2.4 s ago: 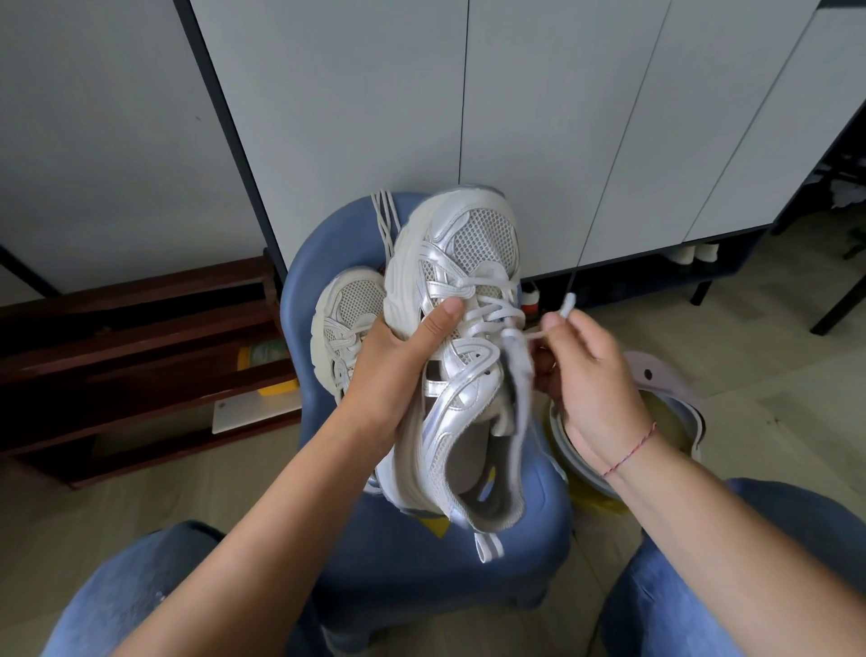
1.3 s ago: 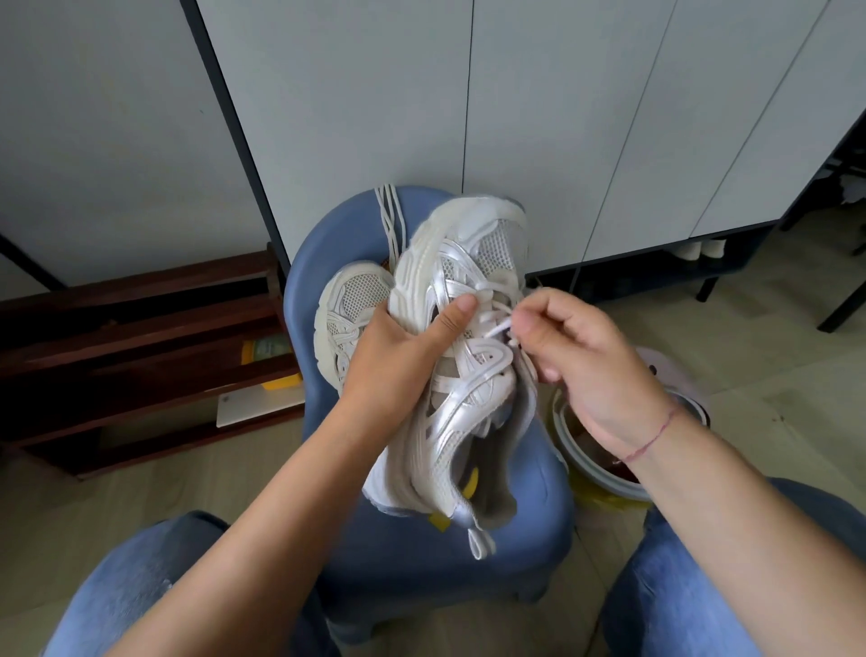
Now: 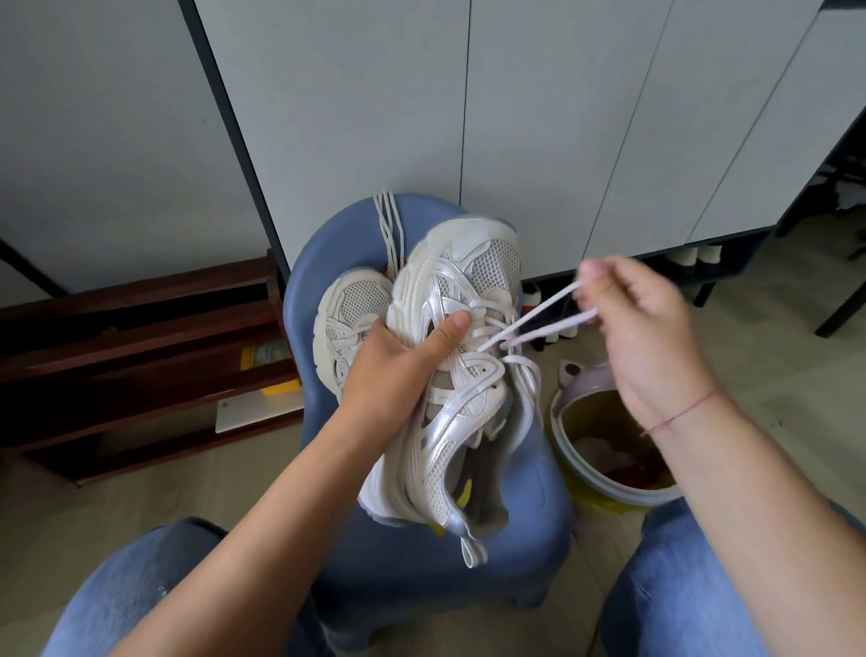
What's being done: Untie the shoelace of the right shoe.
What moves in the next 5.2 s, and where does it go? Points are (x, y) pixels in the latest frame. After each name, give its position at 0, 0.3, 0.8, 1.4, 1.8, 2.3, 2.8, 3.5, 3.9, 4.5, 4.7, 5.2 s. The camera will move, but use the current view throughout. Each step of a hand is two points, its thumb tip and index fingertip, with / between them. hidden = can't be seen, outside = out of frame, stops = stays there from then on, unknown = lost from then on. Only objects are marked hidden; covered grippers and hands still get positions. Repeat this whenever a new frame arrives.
white and silver sneaker: (456, 375) (459, 379) (453, 371) (453, 377) (459, 377) (457, 379) (453, 373) (448, 365) (453, 371) (458, 371) (454, 363) (456, 356)
white shoelace: (534, 320) (513, 348) (534, 327) (506, 349) (506, 341) (488, 341) (503, 343) (512, 332) (495, 340) (510, 335) (528, 336) (497, 324)
left hand: (474, 311)/(454, 311) (482, 316)/(450, 310) (468, 309)/(452, 310) (472, 314)/(439, 307) (477, 315)/(451, 311) (479, 316)/(442, 307) (468, 309)/(434, 302) (461, 299)/(434, 296) (470, 309)/(429, 300) (478, 305)/(440, 297) (466, 300)/(448, 297) (467, 298)/(447, 285)
right hand: (578, 263)/(574, 291) (529, 319)/(528, 314) (583, 276)/(592, 293) (522, 315)/(522, 321) (522, 315)/(534, 329) (485, 348)/(496, 350) (527, 321)/(530, 315) (539, 305)/(542, 332) (511, 340)/(506, 331) (521, 310)/(523, 343) (544, 309)/(543, 325) (498, 327)/(506, 323)

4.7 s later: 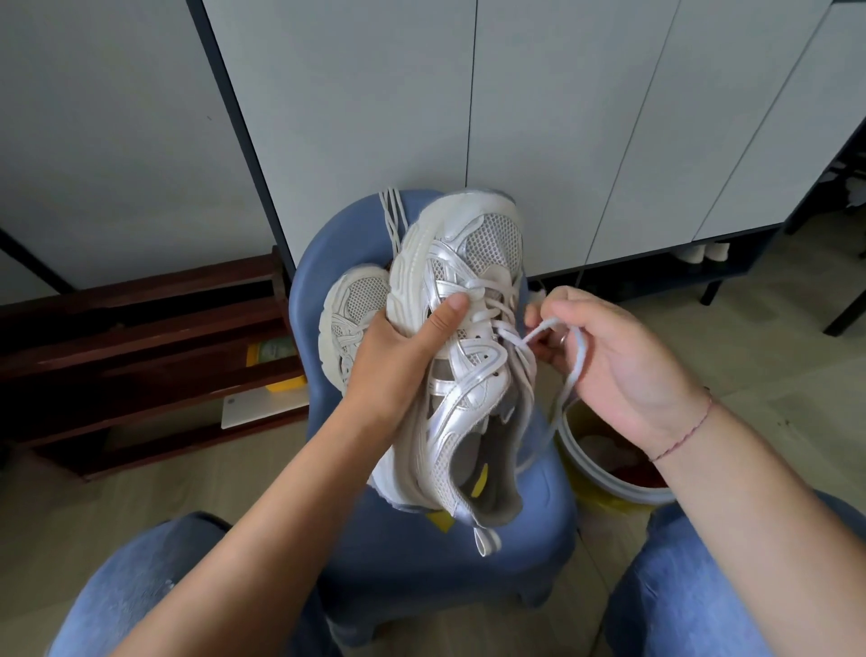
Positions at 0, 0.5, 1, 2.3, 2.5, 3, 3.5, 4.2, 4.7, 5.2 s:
white shoelace: (534, 332) (503, 321) (524, 311) (528, 313) (519, 316) (534, 309) (534, 312) (532, 326) (542, 318) (535, 318)
right hand: (550, 305)/(549, 321) (504, 323)/(512, 320) (545, 292)/(544, 305) (513, 339)/(505, 338) (521, 307)/(512, 338) (531, 298)/(513, 355) (604, 254)/(594, 317) (589, 271)/(568, 331) (622, 265)/(617, 299) (558, 285)/(560, 317)

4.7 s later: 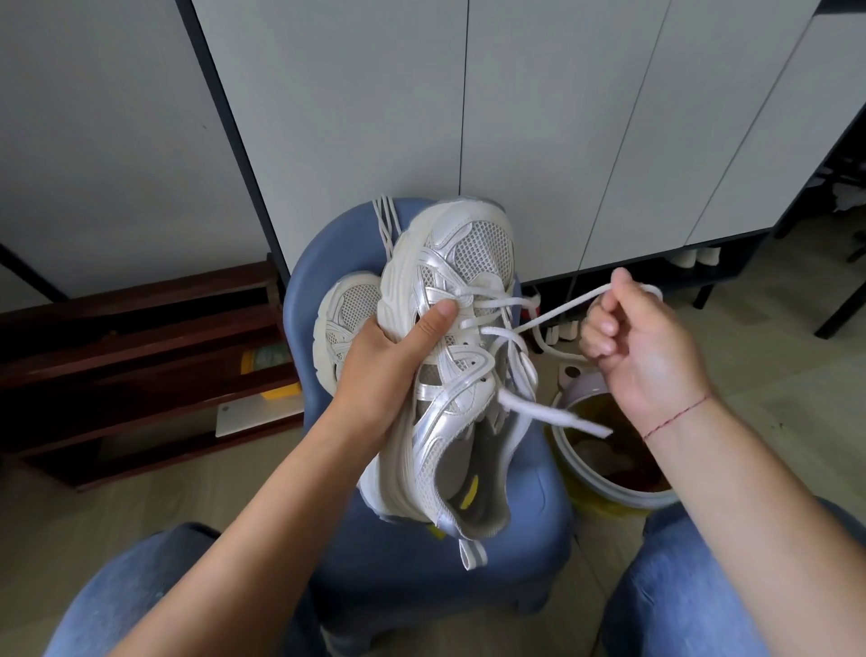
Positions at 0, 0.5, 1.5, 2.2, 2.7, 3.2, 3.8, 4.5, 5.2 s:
white and silver sneaker: (449, 368) (449, 369) (450, 368) (443, 375) (462, 391) (463, 395) (461, 396) (460, 393) (454, 390)
white shoelace: (534, 324) (528, 325) (526, 327) (496, 335) (487, 344) (497, 339) (518, 348) (505, 351) (509, 351)
left hand: (454, 305)/(451, 311) (457, 305)/(454, 313) (461, 307)/(451, 305) (462, 300)/(448, 306) (484, 321)/(451, 325) (490, 326)/(443, 325) (485, 323)/(448, 328) (481, 324)/(439, 321) (476, 319)/(439, 317)
right hand: (612, 272)/(608, 305) (550, 291)/(552, 323) (568, 294)/(578, 321) (506, 319)/(499, 321) (474, 355)/(517, 366) (483, 344)/(523, 367) (490, 336)/(515, 355) (508, 327)/(518, 351) (518, 327)/(521, 338)

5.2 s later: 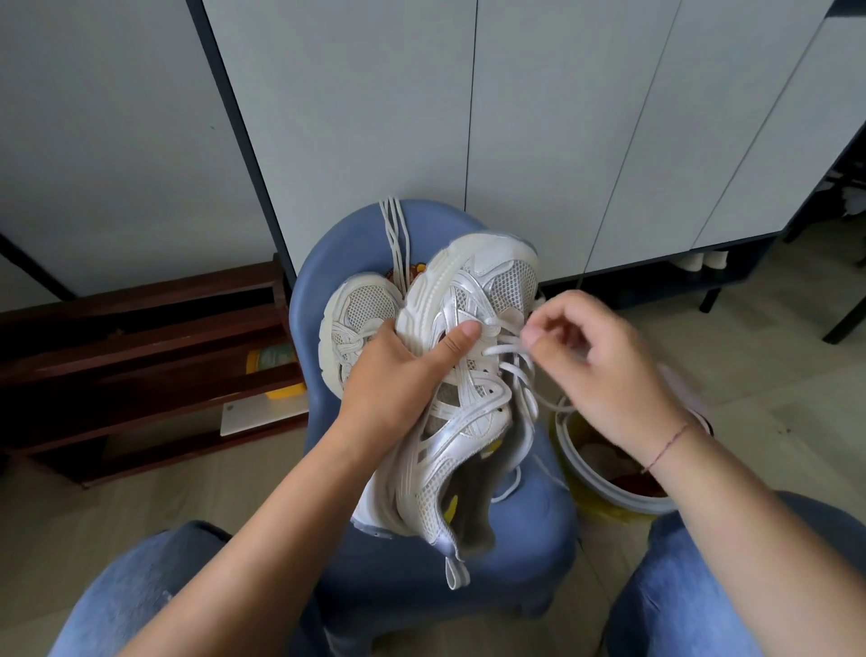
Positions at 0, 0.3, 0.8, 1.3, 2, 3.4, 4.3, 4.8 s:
white shoelace: (516, 354) (507, 350) (498, 347) (529, 336) (540, 347) (528, 342) (516, 347) (531, 341)
left hand: (483, 322)/(445, 319) (486, 322)/(449, 319) (485, 324)/(442, 321) (477, 319)/(437, 316) (470, 317)/(442, 315) (482, 320)/(454, 317) (483, 311)/(461, 316) (497, 327)/(464, 322)
right hand: (525, 330)/(528, 341) (511, 326)/(524, 349) (501, 337)/(516, 352) (573, 293)/(578, 322) (597, 288)/(601, 298) (546, 308)/(562, 342) (508, 330)/(514, 315) (537, 306)/(547, 328)

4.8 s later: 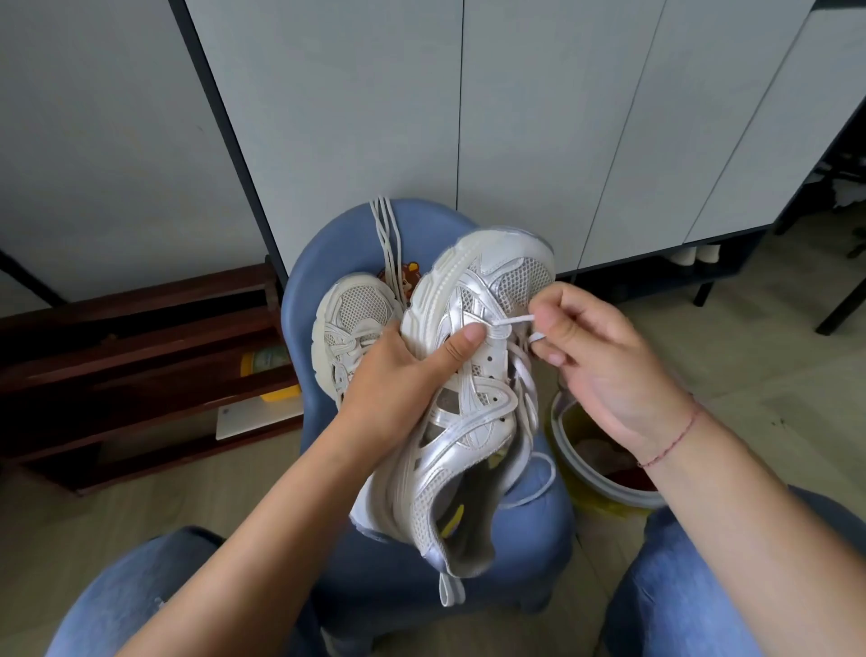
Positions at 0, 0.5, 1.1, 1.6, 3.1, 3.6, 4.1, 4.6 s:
white shoelace: (521, 339) (526, 334) (524, 330) (528, 332) (512, 348) (520, 331) (529, 334) (553, 315)
left hand: (488, 325)/(455, 321) (491, 329)/(422, 314) (489, 328)/(427, 322) (478, 325)/(434, 321) (481, 325)/(425, 327) (488, 328)/(422, 327) (494, 334)/(423, 333) (480, 326)/(430, 323)
right hand: (527, 303)/(537, 325) (494, 322)/(518, 338) (504, 322)/(525, 339) (578, 278)/(583, 315) (530, 304)/(541, 327) (490, 329)/(521, 335) (486, 322)/(529, 353) (595, 276)/(593, 292)

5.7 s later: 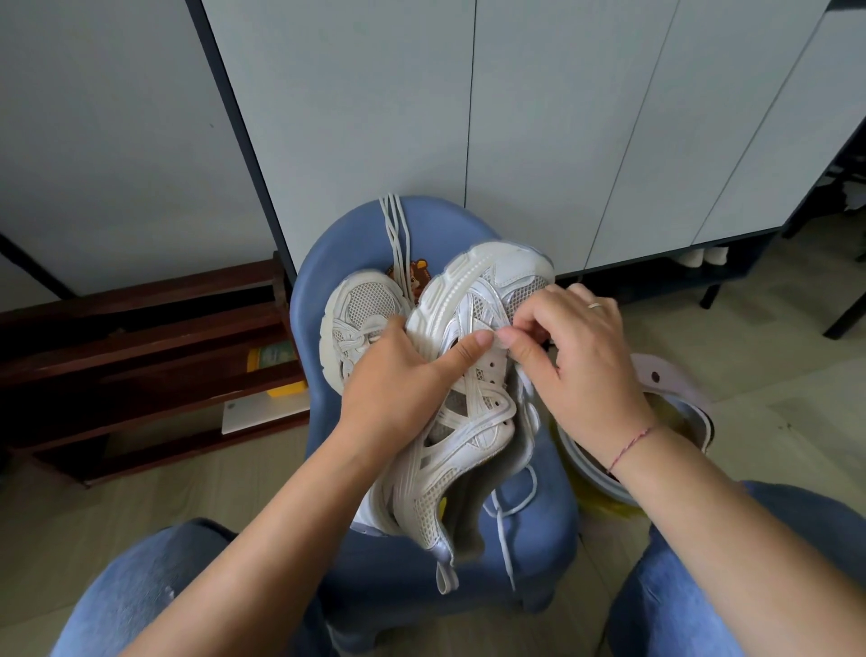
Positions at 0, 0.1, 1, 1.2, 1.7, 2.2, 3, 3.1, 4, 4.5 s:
white and silver sneaker: (465, 398) (469, 399) (471, 399) (470, 403) (476, 397) (448, 378) (365, 332) (370, 334) (440, 372) (391, 339)
white shoelace: (518, 366) (523, 356) (565, 341) (526, 358) (599, 353) (508, 341) (564, 266) (571, 268) (515, 364) (576, 276)
left hand: (498, 328)/(430, 326) (501, 326)/(436, 323) (498, 324)/(456, 327) (502, 330)/(436, 330) (483, 330)/(480, 332) (441, 304)/(456, 325) (348, 261)/(379, 289) (355, 266)/(381, 291) (438, 300)/(445, 312) (380, 271)/(404, 295)
right hand: (503, 320)/(525, 336) (523, 305)/(539, 325) (584, 272)/(574, 296) (518, 311)/(535, 338) (597, 260)/(610, 306) (521, 313)/(520, 345) (749, 250)/(752, 292) (753, 255)/(755, 291) (504, 319)/(514, 347) (663, 245)/(644, 275)

